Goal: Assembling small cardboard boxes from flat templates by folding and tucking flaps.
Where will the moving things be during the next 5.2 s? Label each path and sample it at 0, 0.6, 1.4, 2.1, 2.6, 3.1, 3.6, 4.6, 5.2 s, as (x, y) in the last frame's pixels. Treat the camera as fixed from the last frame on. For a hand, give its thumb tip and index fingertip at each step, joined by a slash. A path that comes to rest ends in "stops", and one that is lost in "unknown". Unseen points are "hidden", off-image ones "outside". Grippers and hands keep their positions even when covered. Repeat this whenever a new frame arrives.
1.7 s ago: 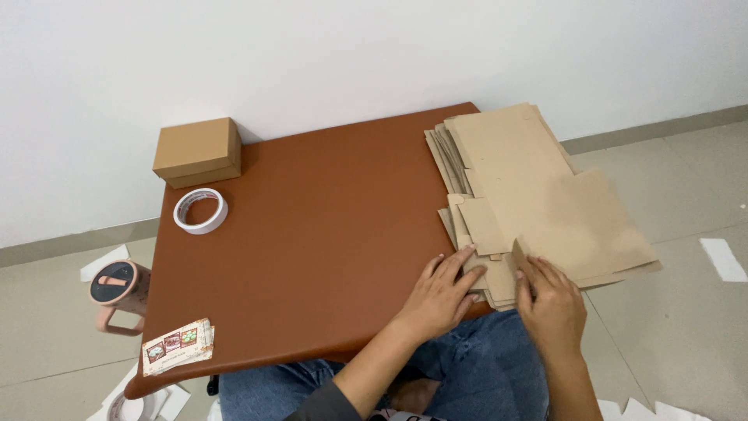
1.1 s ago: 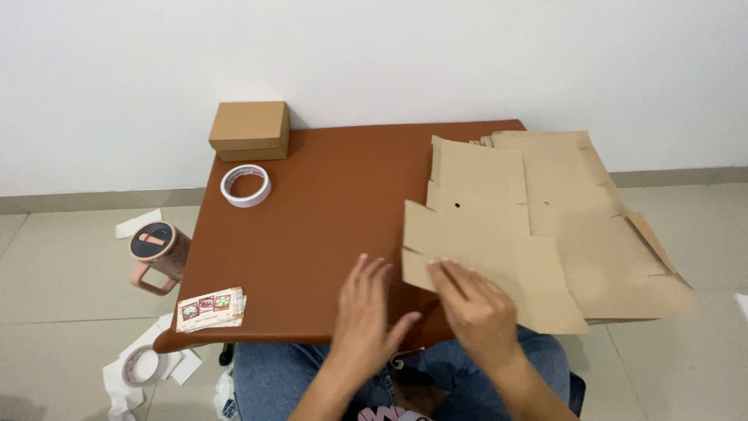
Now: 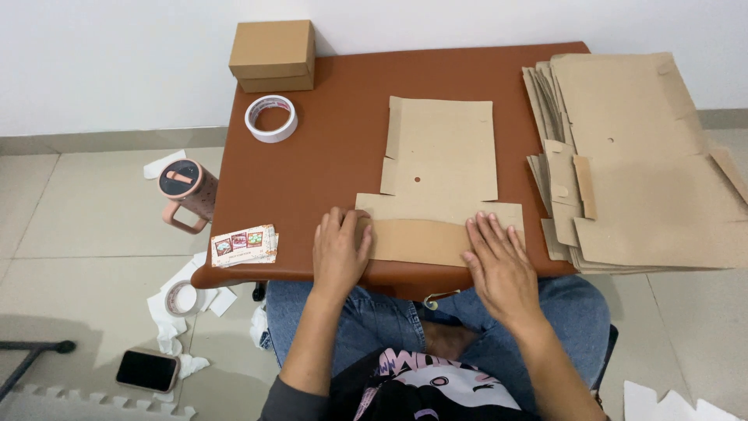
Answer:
flat brown cardboard box template: (439, 193) (439, 182) (426, 212) (426, 196) (428, 196) (425, 192) (431, 187) (412, 184) (409, 182)
left hand: (367, 230)/(365, 218) (365, 227)/(377, 216) (357, 271)/(375, 262) (359, 214)/(340, 177) (342, 216)/(353, 187) (371, 197)/(356, 177) (379, 176)/(372, 159) (365, 198)/(356, 198) (357, 196)/(355, 181)
right hand: (466, 253)/(468, 221) (358, 280)/(375, 225) (520, 281)/(493, 263) (430, 232)/(437, 198) (372, 236)/(368, 195) (466, 210)/(486, 179) (475, 188)/(503, 140) (459, 201)/(475, 176) (389, 214)/(404, 178)

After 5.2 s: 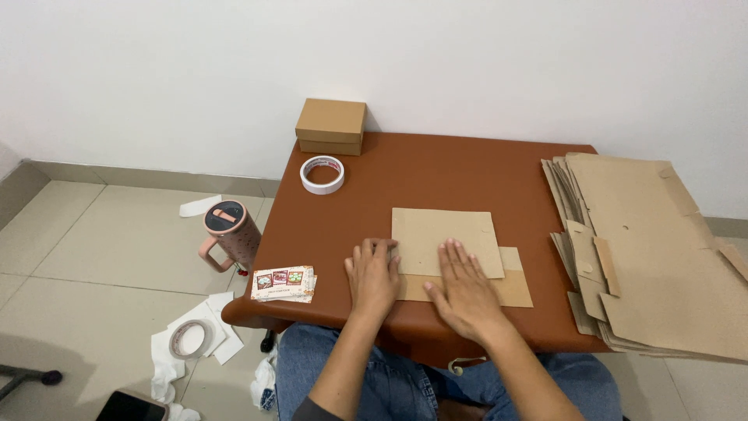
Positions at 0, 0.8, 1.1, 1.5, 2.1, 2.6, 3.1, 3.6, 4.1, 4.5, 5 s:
flat brown cardboard box template: (446, 255) (446, 257) (451, 255) (445, 258) (458, 264) (447, 263) (414, 237) stops
left hand: (396, 261)/(396, 247) (402, 248)/(392, 210) (407, 248)/(423, 203) (406, 240)/(416, 223) (400, 249)/(395, 212) (401, 224)/(398, 209) (335, 202)/(329, 197) (302, 247)/(296, 230) (460, 305)/(464, 278) (460, 307)/(465, 280) (423, 324)/(437, 270)
right hand: (427, 281)/(441, 250) (491, 256)/(477, 230) (494, 253)/(472, 211) (494, 249)/(474, 223) (427, 256)/(403, 229) (508, 264)/(515, 240) (417, 313)/(405, 282) (503, 296)/(499, 291) (505, 292)/(486, 274) (492, 309)/(479, 283) (485, 292)/(487, 270)

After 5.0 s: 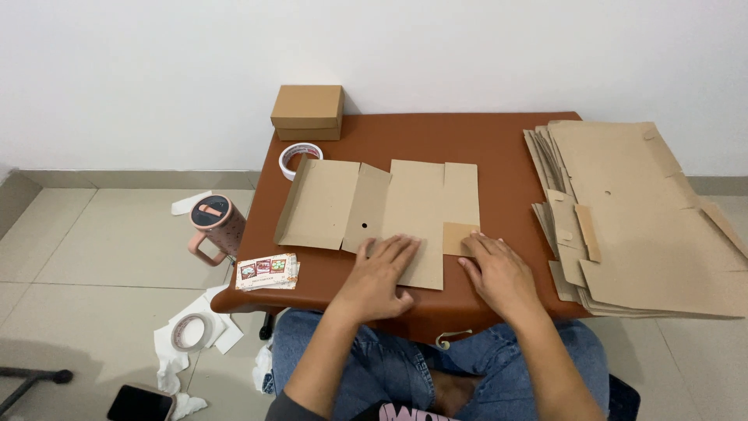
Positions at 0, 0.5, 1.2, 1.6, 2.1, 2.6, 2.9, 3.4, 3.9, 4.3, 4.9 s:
flat brown cardboard box template: (392, 216) (400, 209) (397, 213) (396, 214) (396, 214) (398, 215) (402, 215) (447, 241) (441, 212) stops
left hand: (403, 298)/(415, 245) (411, 244)/(418, 238) (397, 271)/(377, 236) (381, 275)/(364, 245) (369, 279)/(340, 248) (366, 256)/(344, 230) (369, 258)/(352, 231) (393, 230)/(371, 195) (408, 248)/(394, 214) (411, 259)/(405, 228) (429, 276)/(402, 228)
right hand: (465, 264)/(467, 242) (485, 250)/(485, 238) (416, 275)/(417, 245) (397, 271)/(396, 229) (396, 269)/(390, 247) (399, 267)/(396, 246) (490, 242)/(493, 211) (483, 315)/(487, 291) (413, 290)/(417, 251) (489, 296)/(508, 263) (456, 281)/(449, 253)

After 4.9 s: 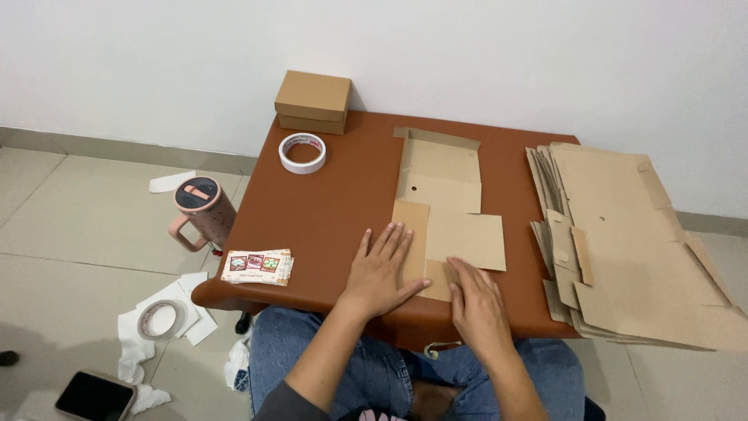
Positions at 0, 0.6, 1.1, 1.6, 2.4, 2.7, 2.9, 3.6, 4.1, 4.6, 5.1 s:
flat brown cardboard box template: (444, 219) (435, 216) (436, 218) (438, 215) (436, 215) (435, 214) (436, 213) (436, 210) (435, 218) (405, 242) (399, 247)
left hand: (430, 282)/(405, 232) (431, 284)/(408, 235) (432, 288)/(413, 239) (434, 284)/(415, 237) (436, 284)/(415, 236) (436, 281)/(411, 233) (436, 280)/(412, 232) (428, 267)/(413, 231) (419, 302)/(403, 271) (474, 358)/(475, 317) (434, 275)/(438, 238)
right hand: (455, 290)/(451, 261) (437, 281)/(449, 252) (462, 246)/(463, 218) (447, 222)/(458, 202) (463, 202)/(457, 170) (441, 182)/(453, 166) (440, 168)/(455, 154) (515, 141)/(507, 137) (478, 303)/(482, 287) (515, 256)/(517, 243) (506, 287)/(508, 280)

